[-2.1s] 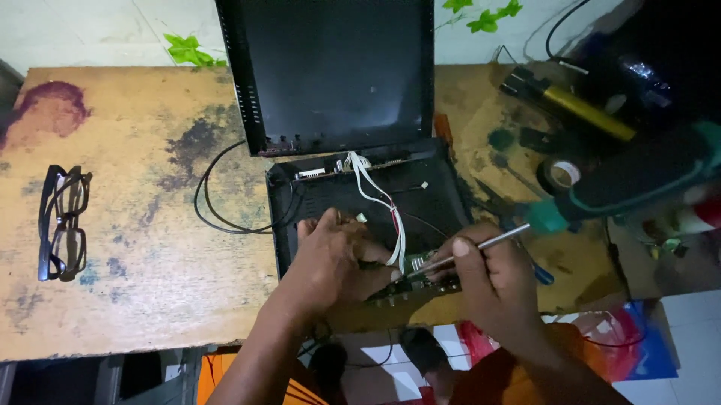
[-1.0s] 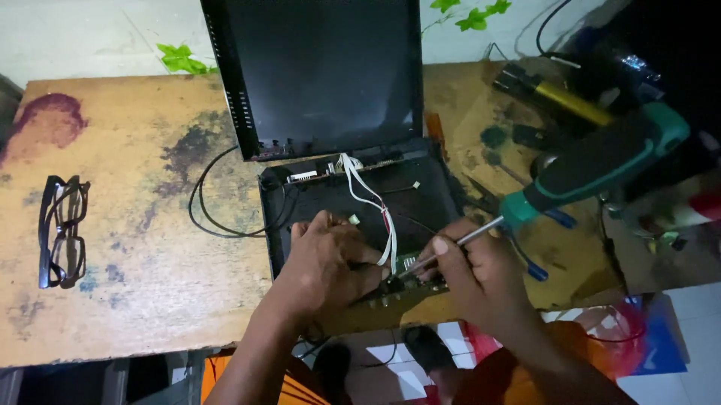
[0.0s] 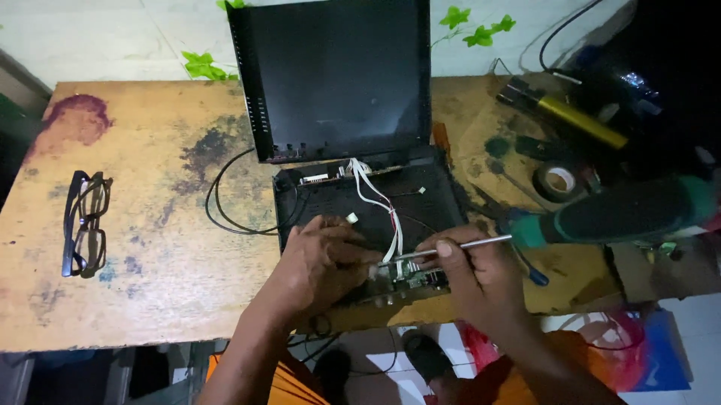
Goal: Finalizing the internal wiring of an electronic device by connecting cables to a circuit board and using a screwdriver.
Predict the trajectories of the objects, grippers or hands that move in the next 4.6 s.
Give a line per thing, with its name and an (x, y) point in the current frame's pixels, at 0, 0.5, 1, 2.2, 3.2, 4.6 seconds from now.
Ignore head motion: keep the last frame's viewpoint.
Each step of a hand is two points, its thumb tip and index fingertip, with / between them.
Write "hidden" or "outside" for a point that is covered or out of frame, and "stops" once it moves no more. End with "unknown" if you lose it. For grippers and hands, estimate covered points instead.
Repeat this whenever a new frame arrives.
green and black screwdriver: (552, 228) (535, 231) (543, 243) (616, 228) (590, 195) (609, 183)
left hand: (371, 269)/(381, 260) (369, 267)/(381, 264) (370, 264)/(380, 267) (373, 271)/(377, 258) (332, 238)/(335, 223) (295, 197)/(292, 172)
right hand: (441, 246)/(424, 249) (432, 253)/(419, 258) (436, 254)/(422, 251) (496, 231)/(475, 237) (496, 182)/(483, 184) (533, 183)/(521, 175)

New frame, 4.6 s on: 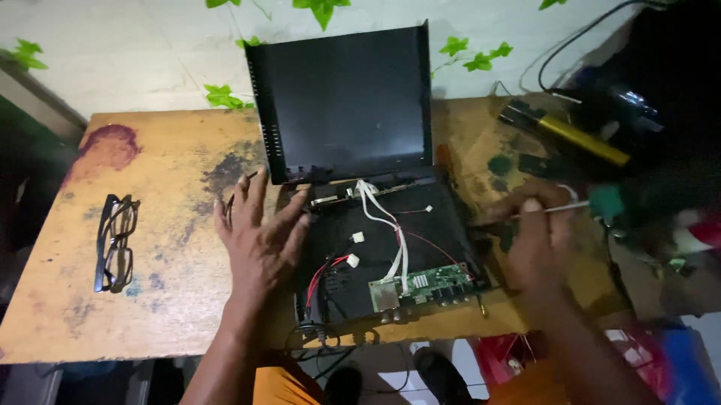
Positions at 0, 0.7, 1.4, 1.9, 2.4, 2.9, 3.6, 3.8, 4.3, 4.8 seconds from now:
green and black screwdriver: (603, 201) (505, 191) stops
left hand: (303, 216)/(301, 193) (311, 211)/(271, 172) (263, 221)/(264, 208) (262, 213)/(262, 206) (289, 225)/(279, 218) (288, 226)/(279, 217) (285, 226)/(276, 220) stops
right hand: (531, 201)/(520, 193) (510, 217)/(511, 211) (527, 218)/(531, 206) (521, 211)/(518, 204) (394, 232)/(391, 222) (341, 242)/(346, 238) (322, 239)/(320, 237) (327, 236)/(327, 236) (370, 280)/(356, 272) (330, 340)/(313, 317)

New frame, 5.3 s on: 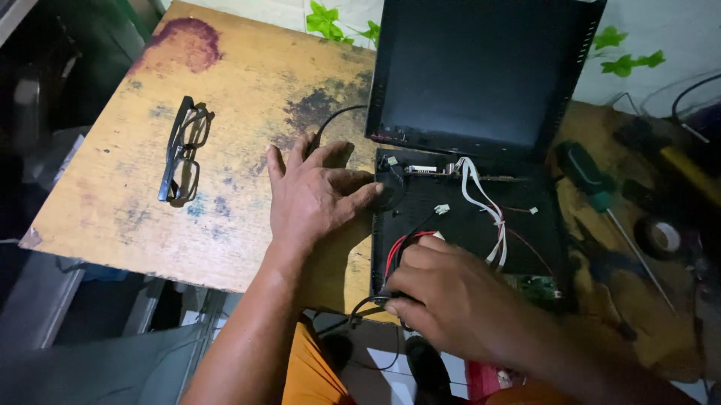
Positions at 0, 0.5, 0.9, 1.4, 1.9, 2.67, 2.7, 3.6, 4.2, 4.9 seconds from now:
open black device chassis with circuit boards: (467, 234) (467, 234) (467, 234) (472, 243) (473, 239) (477, 234) (478, 234) (498, 205) (503, 197) (512, 196)
red and black wires with white connectors: (406, 240) (406, 240) (406, 240) (406, 240) (406, 240) (406, 240) (406, 240) (406, 240) (406, 240) (427, 220)
left hand: (381, 187)/(371, 178) (375, 183)/(366, 178) (375, 312)/(380, 287) (387, 308)/(380, 287) (370, 309)/(377, 299) (370, 243)/(366, 220) (375, 238)/(371, 216) (390, 231)/(348, 154) (401, 239)/(414, 206) (402, 244)/(414, 214)
right hand: (390, 308)/(392, 300) (417, 346)/(407, 334) (440, 326)/(424, 321) (435, 334)/(422, 323) (440, 337)/(427, 329) (433, 303)/(430, 297) (434, 303)/(431, 298) (440, 297)/(429, 288) (441, 290)/(429, 276) (423, 290)/(407, 258)

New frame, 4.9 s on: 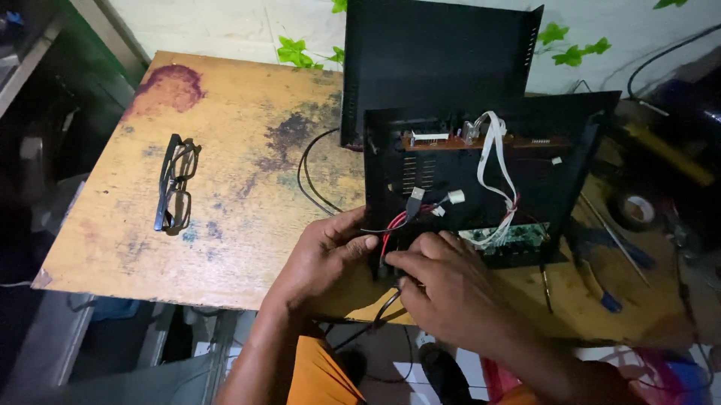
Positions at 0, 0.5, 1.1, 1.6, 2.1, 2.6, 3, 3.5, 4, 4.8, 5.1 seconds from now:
open black device chassis with circuit boards: (479, 186) (474, 183) (481, 189) (482, 186) (458, 182) (447, 192) (447, 195) (455, 193) (462, 191) (473, 197) (469, 195)
left hand: (378, 241)/(388, 213) (376, 239)/(385, 211) (377, 239)/(383, 208) (380, 237)/(384, 203) (375, 233)/(377, 204) (369, 232)/(365, 198) (368, 234)/(364, 196) (369, 235)/(366, 201) (375, 246)/(367, 214) (376, 249)/(370, 222) (374, 247)/(365, 224)
right hand: (405, 283)/(388, 256) (412, 268)/(391, 257) (409, 270)/(388, 258) (418, 270)/(392, 261) (396, 259)/(391, 251) (376, 263)/(382, 267) (380, 260)/(379, 265) (395, 270)/(387, 265) (402, 276)/(390, 260) (392, 291)/(388, 271) (384, 291)/(383, 272)

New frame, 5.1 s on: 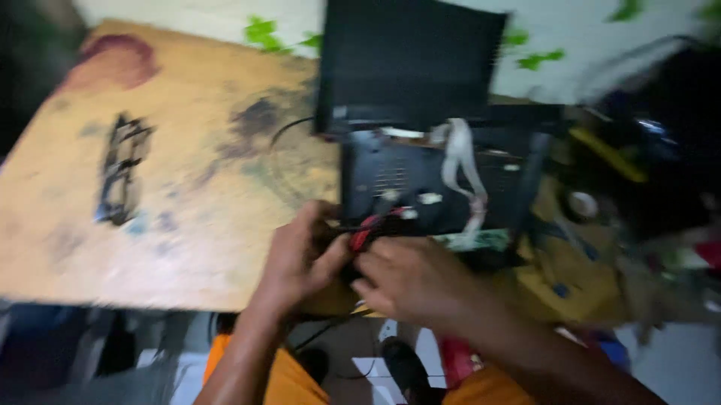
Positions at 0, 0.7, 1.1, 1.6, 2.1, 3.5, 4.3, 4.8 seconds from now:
green and black screwdriver: (540, 192) (540, 192) (564, 187) (560, 185) (572, 173) (511, 273) (325, 223) (328, 267)
open black device chassis with circuit boards: (442, 189) (409, 189) (402, 186) (398, 185) (431, 189) (439, 189) (441, 195) (444, 192)
red and black wires with white connectors: (371, 225) (364, 212) (364, 212) (364, 212) (364, 212) (364, 212) (366, 219) (370, 214)
left hand: (347, 241)/(337, 218) (331, 232)/(322, 215) (327, 231)/(315, 213) (326, 228)/(317, 202) (336, 227)/(329, 200) (332, 232)/(339, 204) (339, 237)/(339, 198) (338, 232)/(296, 158)
right hand: (357, 285)/(356, 266) (586, 238)/(586, 227) (581, 242)/(574, 231) (568, 244)/(577, 232) (586, 239)/(573, 220) (387, 267)/(380, 255) (395, 241)/(381, 190) (398, 272)/(394, 257)

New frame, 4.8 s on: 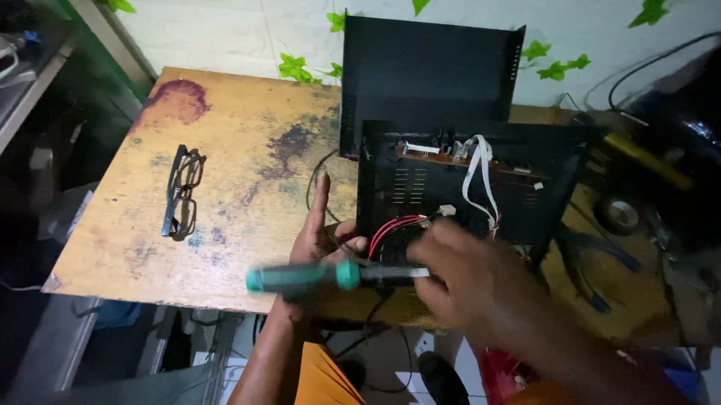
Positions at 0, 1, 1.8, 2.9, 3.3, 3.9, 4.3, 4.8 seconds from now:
green and black screwdriver: (355, 273) (358, 240) (367, 298) (370, 337) (384, 332) (419, 324) outside (535, 189)
open black device chassis with circuit boards: (464, 202) (471, 208) (478, 206) (465, 190) (465, 181) (473, 181) (472, 179) (478, 181)
red and black wires with white connectors: (394, 225) (390, 233) (392, 274) (384, 267) (397, 261) (407, 255) (410, 238) (410, 238)
left hand: (364, 242)/(326, 176) (348, 258)/(361, 214) (371, 241)/(363, 201) (363, 274)/(357, 217) (363, 265)/(359, 208) (361, 256)/(361, 201) (367, 252)/(357, 199) (374, 250)/(359, 221)
right hand: (421, 279)/(416, 264) (418, 244)/(413, 221) (416, 307)/(416, 300) (415, 305)/(400, 293) (408, 300)/(411, 281) (432, 307)/(426, 261) (577, 248)/(531, 245) (409, 200)/(409, 208)

